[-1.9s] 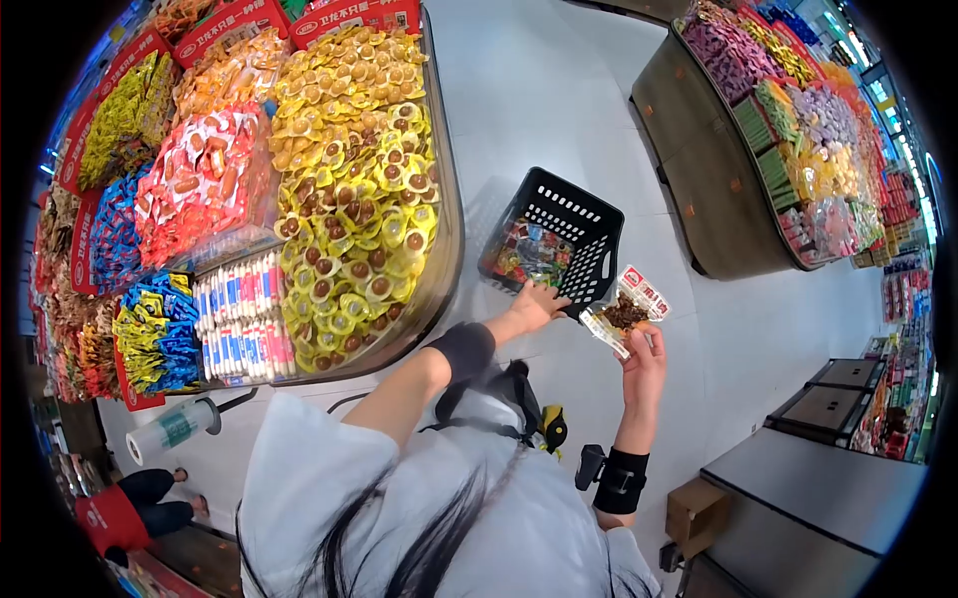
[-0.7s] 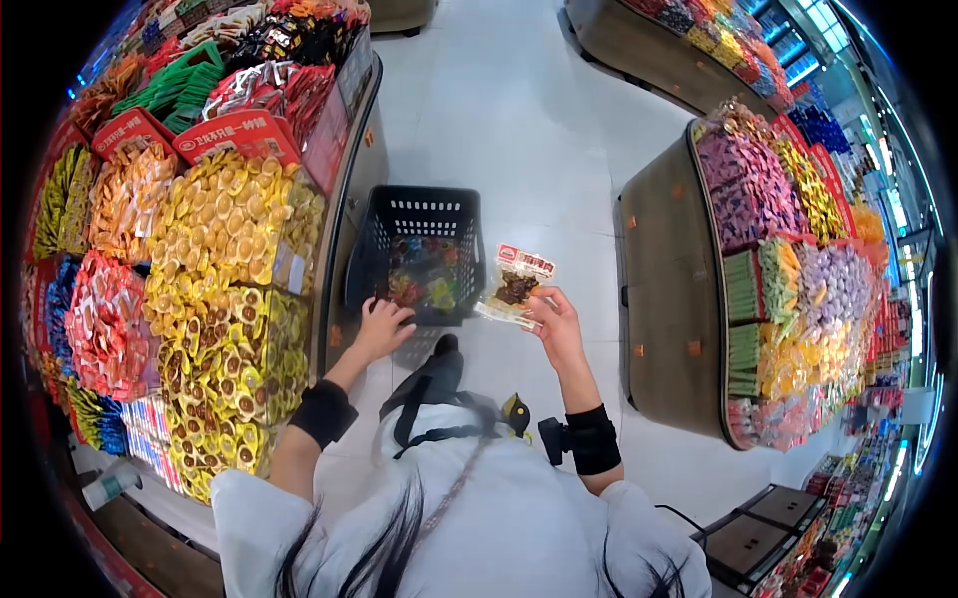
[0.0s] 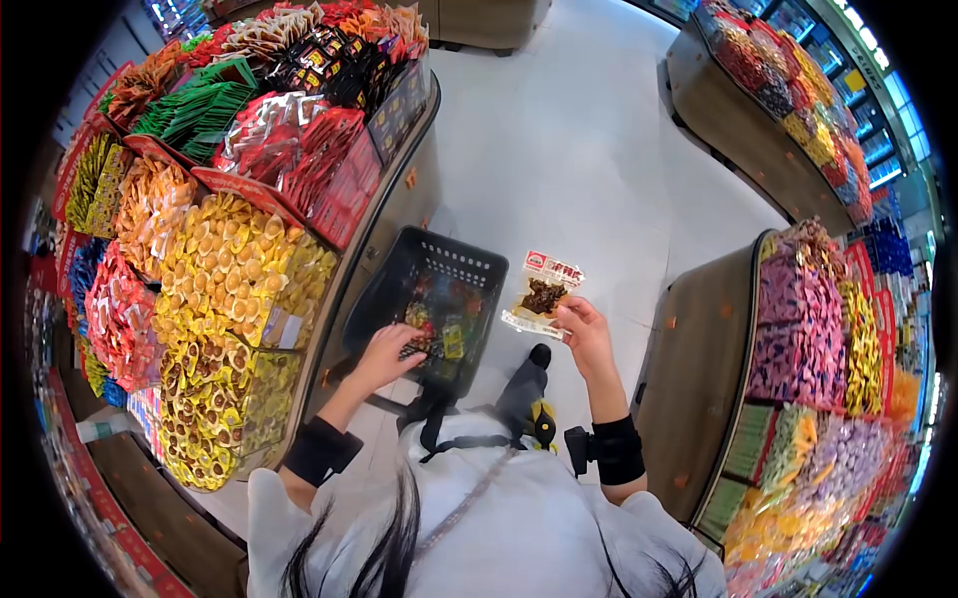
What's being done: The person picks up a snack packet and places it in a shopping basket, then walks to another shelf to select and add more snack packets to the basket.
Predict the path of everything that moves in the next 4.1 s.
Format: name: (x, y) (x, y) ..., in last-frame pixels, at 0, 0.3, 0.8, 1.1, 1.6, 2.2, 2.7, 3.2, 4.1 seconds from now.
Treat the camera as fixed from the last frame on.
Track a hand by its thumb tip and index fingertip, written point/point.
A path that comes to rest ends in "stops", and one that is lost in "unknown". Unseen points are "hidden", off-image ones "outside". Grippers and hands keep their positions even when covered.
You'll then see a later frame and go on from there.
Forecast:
red-and-white spicy meat snack packet: (542, 295) (600, 235) (619, 175) (575, 103) (513, 19) outside outside outside outside
left hand: (423, 359)/(422, 336) (575, 247)/(573, 236) (605, 178)/(602, 174) (569, 104)/(566, 106) (508, 14)/(504, 16) outside outside outside outside
right hand: (561, 309)/(560, 303) (619, 241)/(615, 241) (638, 178)/(633, 179) (592, 105)/(589, 107) (523, 21)/(523, 24) outside outside outside outside

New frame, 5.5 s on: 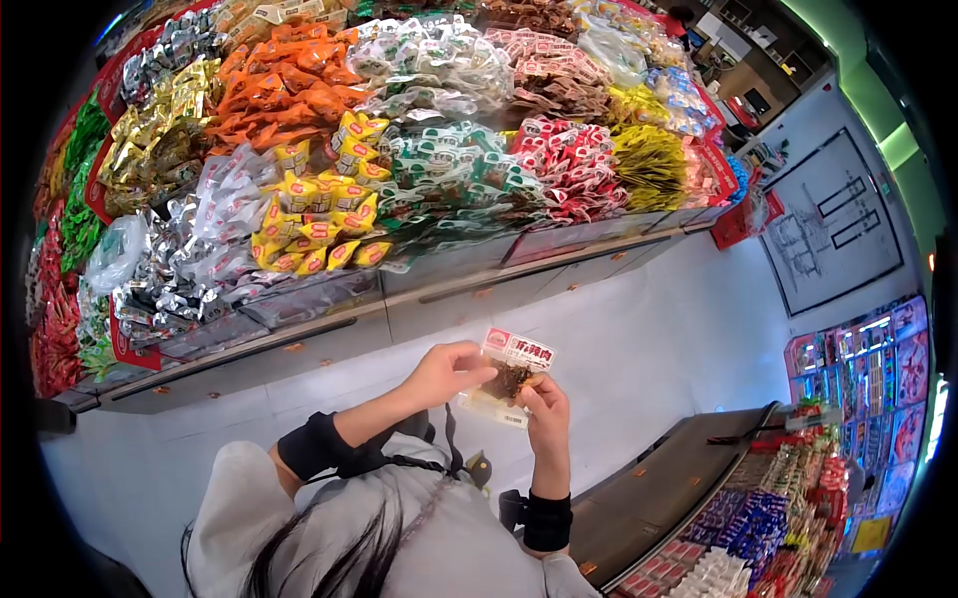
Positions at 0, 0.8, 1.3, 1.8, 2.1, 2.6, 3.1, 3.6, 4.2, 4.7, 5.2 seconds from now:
red-and-white spicy meat snack packet: (506, 378) (567, 186) (575, 152) (587, 142) (596, 135) (635, 104) (613, 56) (593, 60) (580, 63) stops
left hand: (490, 373)/(487, 371) (555, 186)/(552, 186) (564, 153)/(563, 154) (578, 142)/(577, 143) (592, 137)/(586, 138) (628, 108)/(627, 97) (577, 69)/(574, 62) (572, 73)/(570, 70) (572, 73)/(570, 68) (576, 72)/(574, 64) (571, 73)/(562, 67)
right hand: (524, 388)/(523, 383) (584, 197)/(578, 193) (593, 172)/(587, 160) (607, 167)/(602, 165) (619, 154)/(612, 142) (646, 107)/(644, 104) (622, 55)/(627, 57) (603, 62)/(609, 63) (585, 67)/(590, 67) (597, 53)/(603, 57) (592, 59)/(597, 63)

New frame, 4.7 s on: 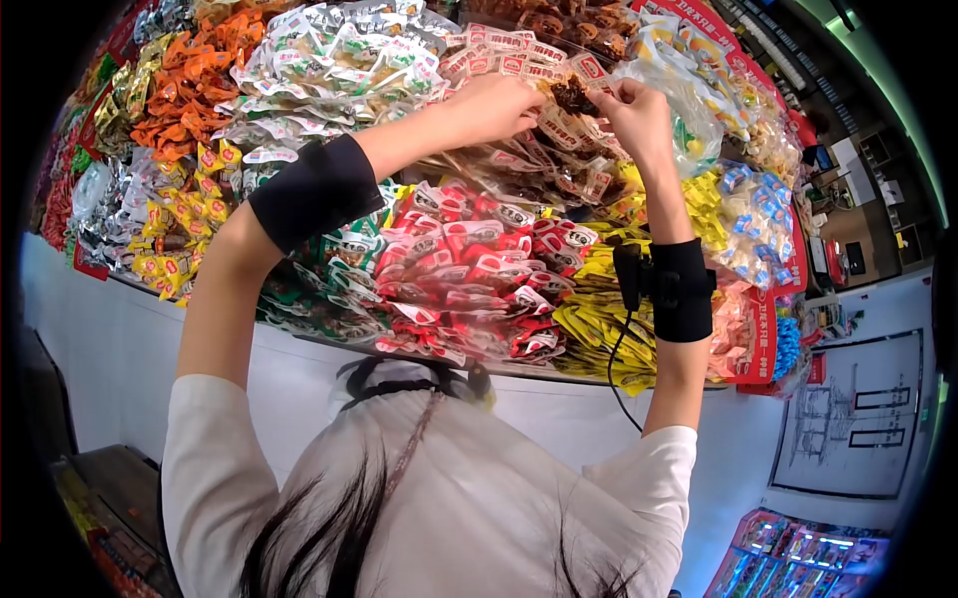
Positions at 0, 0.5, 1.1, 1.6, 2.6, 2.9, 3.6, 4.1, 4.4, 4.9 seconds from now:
red-and-white spicy meat snack packet: (569, 93) (558, 100) (541, 98) (537, 90) hidden hidden hidden hidden hidden hidden
left hand: (531, 122)/(538, 106) (523, 122)/(518, 106) (514, 120)/(514, 102) (496, 113)/(500, 95) (454, 137)/(452, 89) (431, 138)/(422, 78) (241, 201)/(239, 136) (222, 240)/(212, 171) (203, 312)/(186, 242) (233, 459)/(205, 406)
right hand: (591, 94)/(605, 106) (575, 103)/(588, 113) (550, 111)/(564, 117) (565, 113)/(568, 106) (613, 69)/(622, 67) (617, 80)/(622, 78) (518, 233)/(530, 200) (467, 295)/(487, 235) (432, 384)/(446, 313) (330, 458)/(316, 424)

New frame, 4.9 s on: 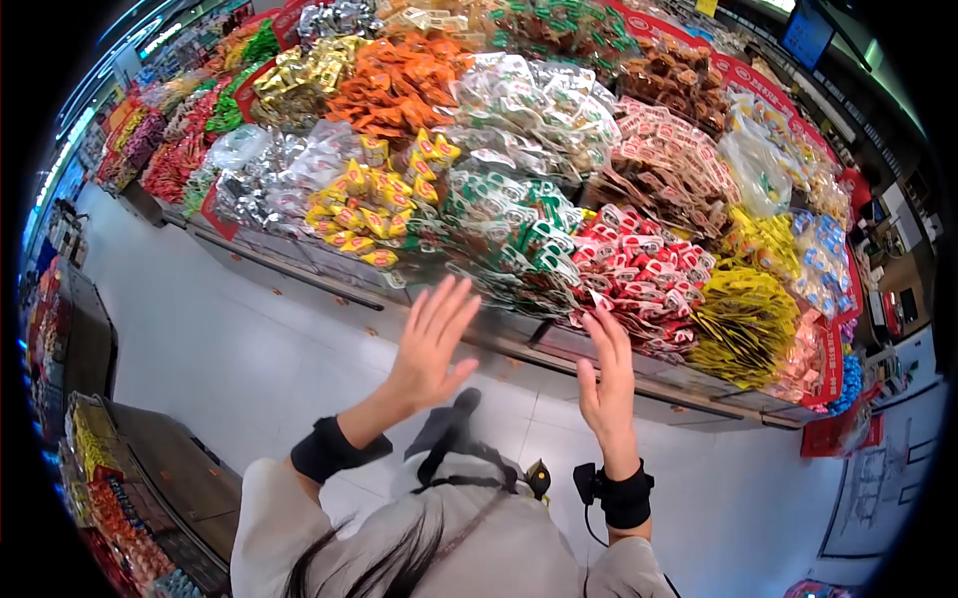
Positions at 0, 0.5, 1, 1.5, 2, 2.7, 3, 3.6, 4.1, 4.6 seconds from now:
left hand: (476, 359)/(473, 298) (358, 431)/(336, 385) (230, 415)/(205, 380) (165, 426)/(155, 410) (131, 387)/(126, 375) (97, 309)/(100, 304) (85, 292)/(88, 288) (86, 264)/(89, 262) (95, 222)/(99, 220) (102, 202)/(105, 200)
right hand: (580, 360)/(590, 318) (443, 396)/(439, 360) (297, 388)/(291, 355) (207, 371)/(205, 348) (166, 335)/(165, 319) (123, 263)/(125, 260) (106, 248)/(109, 251) (106, 226)/(108, 229) (113, 197)/(114, 199) (117, 182)/(120, 184)

